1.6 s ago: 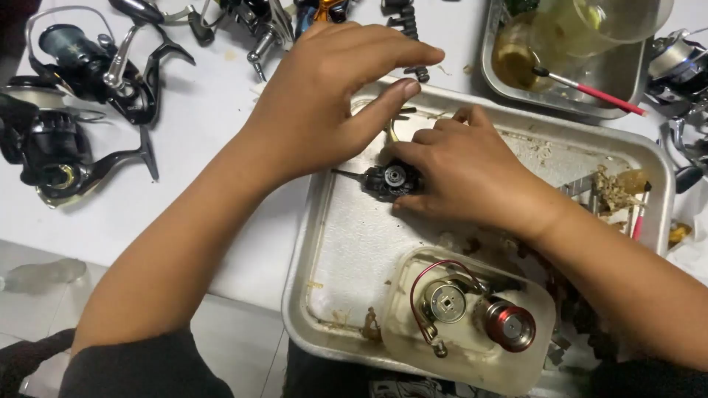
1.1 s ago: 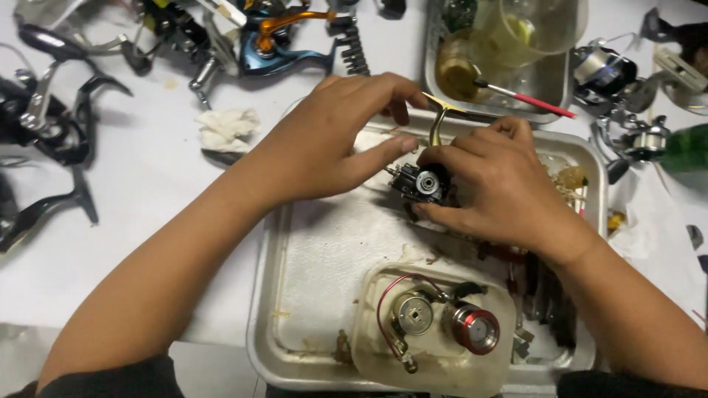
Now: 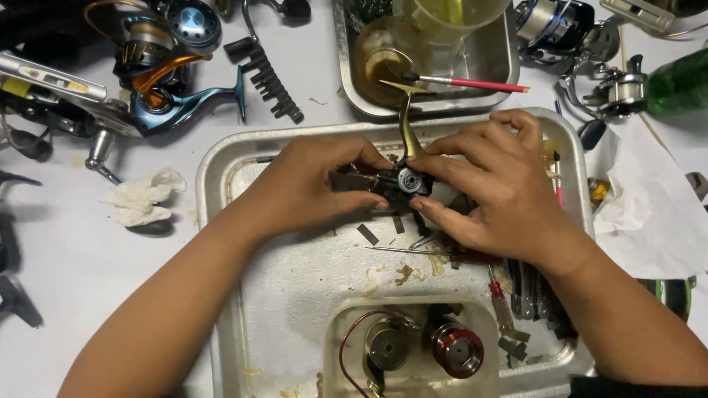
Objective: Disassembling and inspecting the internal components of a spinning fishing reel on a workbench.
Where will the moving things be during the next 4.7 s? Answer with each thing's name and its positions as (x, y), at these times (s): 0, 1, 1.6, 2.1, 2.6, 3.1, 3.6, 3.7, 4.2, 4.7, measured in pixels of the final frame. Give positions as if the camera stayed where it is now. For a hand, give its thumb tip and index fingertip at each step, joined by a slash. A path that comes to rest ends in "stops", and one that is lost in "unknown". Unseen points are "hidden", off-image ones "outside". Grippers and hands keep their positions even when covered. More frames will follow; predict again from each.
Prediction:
black reel body with gold stem: (408, 179) (414, 200) (411, 198) (411, 198) (413, 208) (411, 204) (412, 173) (409, 162) (349, 133) (343, 137)
left hand: (386, 210)/(386, 174) (387, 232)/(395, 193) (389, 230)/(396, 187) (389, 230)/(401, 188) (385, 234)/(401, 201) (387, 230)/(404, 201) (388, 189)/(404, 136) (389, 182)/(399, 119) (363, 148)/(364, 119) (365, 148)/(356, 122)
right hand: (410, 201)/(414, 164) (414, 209)/(424, 184) (414, 213)/(414, 184) (409, 209)/(423, 182) (413, 228)/(418, 198) (437, 166)/(458, 98) (485, 121)/(476, 120) (494, 116)/(488, 120) (490, 175)/(533, 97) (502, 319)/(525, 304)

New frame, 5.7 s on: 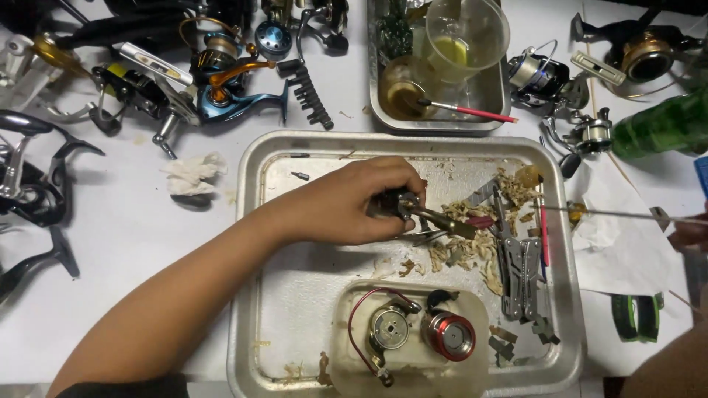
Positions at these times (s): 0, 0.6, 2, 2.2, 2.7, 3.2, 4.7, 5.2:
black reel body with gold stem: (403, 205) (396, 205) (392, 203) (390, 201) (387, 198) (373, 177) (369, 175) (362, 166)
long screwdriver with red and clear handle: (653, 217) (534, 157) (521, 154) (523, 149) (518, 145) (501, 115) hidden hidden
small notched metal retainer ring: (407, 201) (389, 200) (389, 197) (387, 194) (386, 191) (372, 169) hidden hidden
left hand: (403, 224)/(420, 203) (411, 219)/(407, 215) (406, 216)/(402, 206) (407, 214)/(401, 203) (403, 209)/(399, 196) (394, 185)/(387, 178) (375, 144)/(385, 152) (363, 126)/(377, 139)
right hand: (703, 230)/(682, 198) (599, 144)/(592, 129) (582, 139)/(629, 98) (597, 136)/(623, 79) (578, 126)/(615, 92) (550, 93)/(548, 123) unknown

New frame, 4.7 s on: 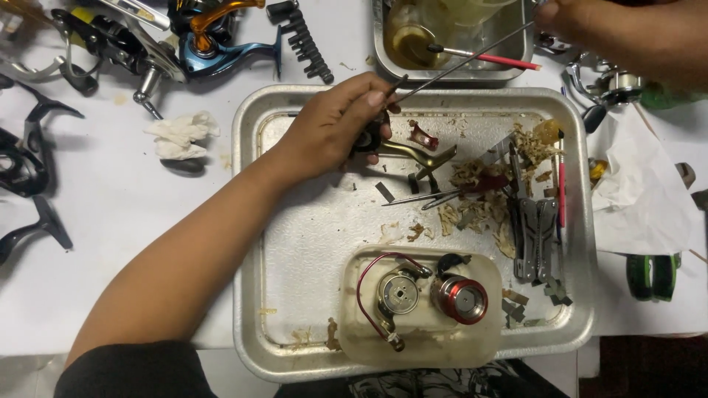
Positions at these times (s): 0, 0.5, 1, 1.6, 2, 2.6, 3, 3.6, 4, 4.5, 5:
black reel body with gold stem: (374, 135) (366, 124) (358, 121) (359, 99) (358, 102) (360, 129) (358, 133) (350, 118) (308, 61) (280, 96) (274, 97)
long screwdriver with red and clear handle: hidden hidden hidden (526, 75) (525, 67) (423, 62) (407, 78) (471, 35) (454, 124) (349, 179) (394, 170)
small notched metal retainer ring: hidden hidden hidden hidden hidden (367, 101) (365, 107) (351, 87) (315, 81) (264, 71) (258, 72)
tiny metal screw: hidden hidden hidden hidden hidden hidden hidden (429, 68) (418, 134) (374, 161) (337, 185)
left hand: (381, 98)/(392, 108) (367, 76)/(383, 93) (351, 61)/(377, 85) (339, 57)/(363, 63) (337, 56)/(364, 66) (354, 67)/(382, 80) (351, 66)/(383, 79) (333, 51)/(368, 59) (262, 8)/(311, 26) (236, 55)/(275, 45) (234, 62)/(276, 50)

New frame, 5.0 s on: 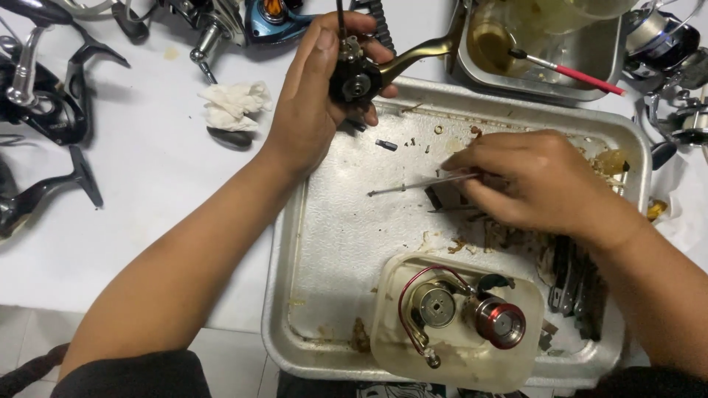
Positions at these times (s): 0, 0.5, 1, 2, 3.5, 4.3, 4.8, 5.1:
black reel body with gold stem: (360, 81) (385, 88) (401, 106) (401, 111) (409, 131) stops
long screwdriver with red and clear handle: (459, 177) hidden hidden (587, 76) (578, 134) (592, 134) (598, 121) (594, 118)
small notched metal retainer ring: (350, 51) (383, 82) (398, 106) (399, 109) (408, 129) stops
left hand: (332, 36)/(370, 29) (410, 102)/(413, 54) (422, 129)/(431, 93) (423, 131)/(433, 96) (420, 152)/(430, 126) stops
right hand: (464, 174)/(452, 169) (673, 114)/(648, 93) unknown

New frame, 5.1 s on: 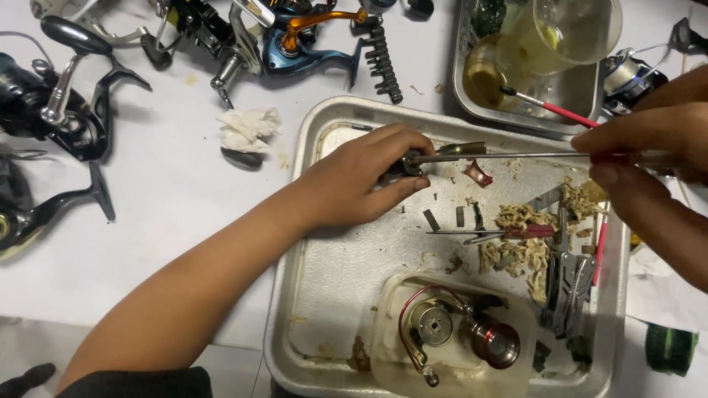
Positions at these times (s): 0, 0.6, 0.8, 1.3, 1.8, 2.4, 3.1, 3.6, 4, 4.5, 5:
black reel body with gold stem: (413, 164) (413, 165) (415, 166) (415, 168) (416, 170) (416, 170) (415, 174) (395, 183) (394, 195) (387, 194) (383, 188)
long screwdriver with red and clear handle: (577, 156) (577, 158) (577, 161) (579, 169) (580, 163) (584, 163) (592, 178) (564, 198) (563, 212) (588, 206) (486, 181)
small notched metal retainer ring: (413, 163) (413, 164) (415, 166) (415, 168) (417, 170) (418, 170) (416, 174) (398, 185) (401, 199) (389, 199) (385, 196)
left hand: (421, 184)/(432, 156) (422, 186)/(432, 160) (420, 189)/(432, 164) (421, 191)/(431, 167) (420, 193)/(431, 169) (421, 194)/(432, 168) (419, 199)/(431, 172) (404, 205)/(421, 174) (404, 219)/(433, 185) (393, 222)/(439, 175) (377, 215)/(422, 154)
right hand: (617, 162)/(581, 138) (616, 170)/(580, 135) (597, 169)/(585, 138) (587, 186)/(571, 154) (589, 140)/(584, 119) (602, 169)/(591, 161) (613, 168)/(608, 115) (587, 220)/(563, 181) (590, 232)/(566, 201) (625, 226)/(609, 203) (479, 219)/(478, 202)

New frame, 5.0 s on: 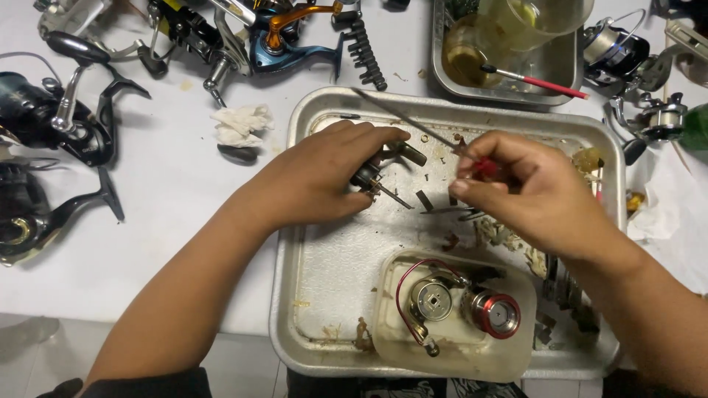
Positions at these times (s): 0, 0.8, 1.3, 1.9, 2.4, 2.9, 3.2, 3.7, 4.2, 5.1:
black reel body with gold stem: (368, 172) (356, 156) (328, 114) (235, 53) (254, 62) (433, 77) (435, 66) (412, 65) (409, 64) (464, 76)
long screwdriver with red and clear handle: (465, 156) (405, 160) (441, 145) (378, 175) (495, 153) (582, 179) (516, 221) (517, 200) (514, 162) (573, 167)
small notched metal retainer ring: (372, 180) (388, 179) (419, 174) (370, 198) stops
left hand: (365, 199)/(402, 137) (358, 181)/(389, 123) (344, 132)/(353, 82) (234, 20)/(215, 12) (258, 39)/(244, 19) (440, 51)/(440, 23) (436, 31)/(442, 14) (407, 26)/(416, 15) (401, 26)/(412, 15) (456, 98)/(467, 70)
right hand: (461, 193)/(459, 177) (401, 175)/(387, 164) (427, 169)/(419, 166) (376, 193)/(373, 192) (515, 163)/(496, 159) (593, 194)/(593, 184) (530, 233)/(526, 211) (533, 213)/(531, 194) (530, 172)/(527, 158) (585, 168)/(590, 146)

